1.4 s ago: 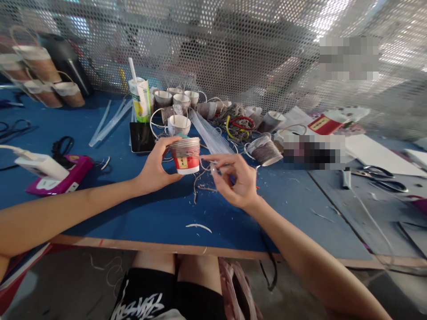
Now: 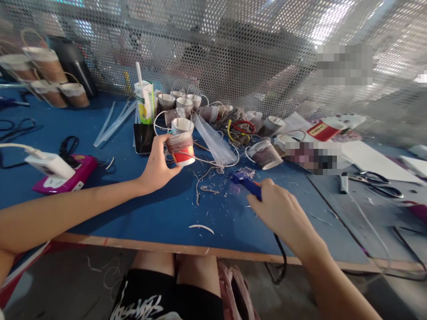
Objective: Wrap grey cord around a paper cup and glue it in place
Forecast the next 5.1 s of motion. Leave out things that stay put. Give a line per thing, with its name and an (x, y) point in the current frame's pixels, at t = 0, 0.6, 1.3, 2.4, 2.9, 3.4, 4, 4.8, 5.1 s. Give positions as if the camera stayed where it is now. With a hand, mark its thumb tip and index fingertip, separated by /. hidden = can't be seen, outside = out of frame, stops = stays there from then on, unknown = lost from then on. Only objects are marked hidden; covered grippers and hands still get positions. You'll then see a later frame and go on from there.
blue hot glue gun: (248, 185) (241, 149) (236, 165) (237, 166) (239, 165) (241, 164) (243, 162) (242, 161) (248, 158)
left hand: (182, 164)/(174, 138) (182, 167)/(176, 140) (185, 170)/(181, 143) (188, 170)/(184, 143) (188, 170)/(181, 142) (188, 169)/(180, 140) (189, 169)/(178, 139) stops
right hand: (255, 194)/(256, 193) (228, 157)/(231, 159) (212, 171)/(217, 176) (214, 175)/(225, 184) (219, 175)/(231, 189) (223, 176)/(232, 189) (225, 176)/(233, 187) (226, 175)/(234, 185) (231, 164)/(237, 168)

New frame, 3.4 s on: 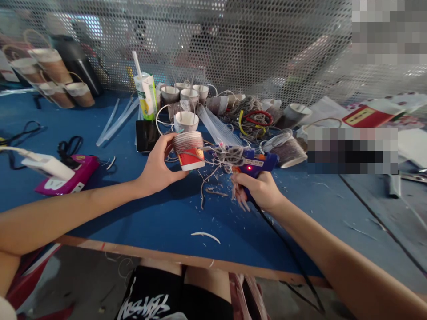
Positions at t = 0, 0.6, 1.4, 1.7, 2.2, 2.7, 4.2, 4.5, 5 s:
red and white paper cup partly wrapped in cord: (190, 151) (189, 150) (188, 150) (187, 147) (183, 145) (191, 153) (195, 161) stops
blue hot glue gun: (254, 164) (255, 161) (255, 160) (262, 156) (251, 184) (261, 189) stops
grey cord: (208, 161) (208, 158) (209, 157) (211, 156) (207, 156) (207, 164) (214, 165) (215, 161) (220, 161)
left hand: (191, 169)/(181, 137) (192, 169)/(178, 135) (192, 171)/(176, 134) (191, 168)/(177, 134) (185, 165)/(174, 132) (191, 172)/(181, 138) (195, 179)/(187, 141) (194, 184)/(182, 143) (192, 186)/(184, 141)
right hand: (231, 177)/(242, 193) (234, 177)/(243, 190) (235, 175)/(245, 188) (241, 163)/(249, 168) (250, 189)/(268, 180) (213, 189)/(207, 186) (223, 180)/(212, 184) (244, 155)/(234, 167) (220, 188)/(237, 149)

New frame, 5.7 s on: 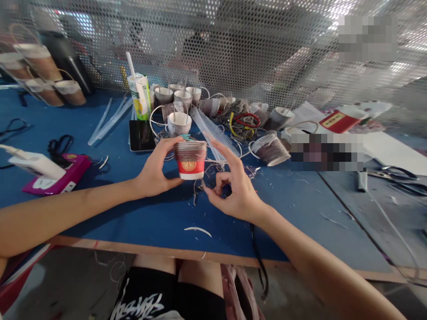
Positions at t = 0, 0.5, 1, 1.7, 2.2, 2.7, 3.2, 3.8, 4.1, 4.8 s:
red and white paper cup partly wrapped in cord: (191, 160) (188, 156) (174, 143) (174, 143) (177, 144) (182, 148) stops
blue hot glue gun: (228, 189) (235, 187) (240, 186) (235, 179) (253, 161) (242, 165) stops
grey cord: (211, 161) (207, 161) (199, 149) (198, 144) (200, 146) (200, 151) stops
left hand: (188, 177)/(184, 138) (187, 174)/(178, 140) (178, 157)/(165, 128) (179, 158)/(164, 129) (175, 160)/(166, 130) (180, 165)/(173, 134) (183, 167)/(176, 136) (184, 167)/(176, 137) (184, 167)/(175, 137) (183, 167)/(173, 136)
right hand: (210, 187)/(213, 148) (215, 177)/(216, 170) (238, 192)/(248, 176) (229, 188)/(242, 180) (235, 165)/(234, 165) (227, 167)/(219, 177) (214, 166)/(221, 186) (214, 170)/(220, 188) (216, 171)/(225, 191) (220, 173)/(228, 191)

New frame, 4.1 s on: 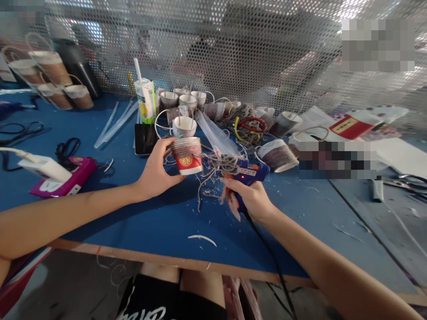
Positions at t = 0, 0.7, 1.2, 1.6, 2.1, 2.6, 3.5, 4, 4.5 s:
red and white paper cup partly wrapped in cord: (187, 156) (187, 156) (186, 155) (188, 155) (178, 148) (185, 152) (193, 162) (193, 163) (194, 166)
blue hot glue gun: (247, 172) (248, 172) (249, 170) (247, 168) (252, 177) (235, 200) stops
grey cord: (205, 159) (204, 157) (205, 155) (209, 167) (205, 157) (212, 165) (214, 166) stops
left hand: (188, 172)/(180, 142) (187, 172)/(177, 141) (188, 172)/(175, 141) (190, 175)/(175, 142) (181, 164)/(169, 135) (185, 170)/(174, 139) (190, 181)/(184, 146) (189, 182)/(184, 148) (190, 188)/(181, 149)
right hand: (221, 178)/(230, 198) (225, 179)/(234, 198) (228, 179)/(235, 196) (227, 178)/(234, 192) (243, 181)/(265, 176) (225, 183)/(232, 175) (245, 167)/(238, 173) (236, 174)/(228, 180) (241, 180)/(231, 183)

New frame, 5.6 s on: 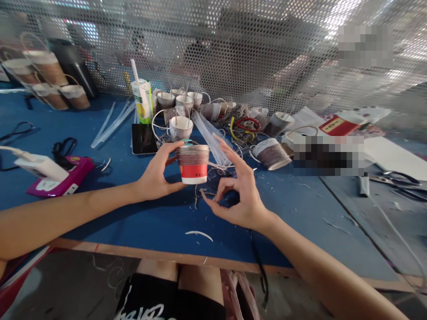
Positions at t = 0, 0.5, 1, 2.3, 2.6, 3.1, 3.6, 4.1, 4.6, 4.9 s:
red and white paper cup partly wrapped in cord: (193, 164) (190, 160) (194, 169) (174, 148) (175, 150) (181, 154) stops
blue hot glue gun: (230, 196) (230, 196) (230, 196) (277, 153) (269, 149) (236, 166) (233, 166) (237, 166) (239, 165) (240, 164)
grey cord: (213, 165) (211, 163) (214, 167) (198, 148) (198, 158) stops
left hand: (190, 185)/(184, 143) (187, 181)/(177, 143) (190, 191)/(188, 150) (177, 165)/(165, 136) (179, 167)/(168, 136) (186, 171)/(175, 140) (186, 171)/(176, 140) (186, 170)/(175, 141) (184, 170)/(173, 140) (183, 170)/(172, 139)
right hand: (207, 199)/(219, 158) (224, 179)/(231, 173) (206, 195)/(217, 162) (264, 146)/(252, 159) (249, 146)/(243, 159) (214, 170)/(222, 186) (211, 172)/(222, 188) (213, 171)/(225, 187) (215, 167)/(231, 188) (217, 167)/(232, 187)

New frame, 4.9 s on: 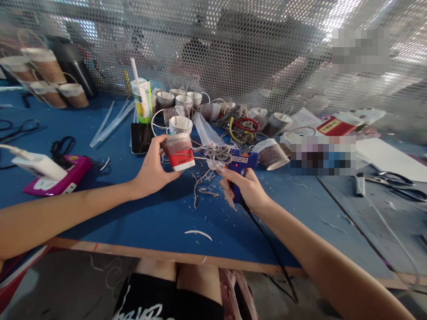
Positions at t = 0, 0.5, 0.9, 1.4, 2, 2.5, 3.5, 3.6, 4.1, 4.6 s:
red and white paper cup partly wrapped in cord: (179, 152) (180, 152) (181, 151) (167, 141) (173, 146) (175, 148) (183, 154) (183, 156) (183, 157) (187, 158)
blue hot glue gun: (239, 164) (238, 163) (237, 163) (293, 154) (290, 158) (269, 182) (271, 191) stops
grey cord: (199, 159) (199, 157) (201, 153) (192, 144) (196, 151) (198, 154) (203, 156) (202, 159) (200, 160) (205, 162)
left hand: (183, 170)/(171, 139) (183, 170)/(170, 139) (185, 171)/(168, 138) (176, 159)/(154, 132) (177, 163)/(162, 134) (178, 166)/(167, 136) (185, 173)/(175, 139) (184, 174)/(177, 140) (186, 175)/(177, 140) (189, 181)/(179, 140)
right hand: (216, 166)/(232, 187) (217, 166)/(232, 187) (218, 164)/(230, 182) (275, 163)/(276, 174) (275, 159)/(289, 161) (268, 188)/(286, 183) (230, 160)/(221, 167) (223, 168)/(214, 172) (221, 173)/(212, 184) (222, 173)/(216, 179)

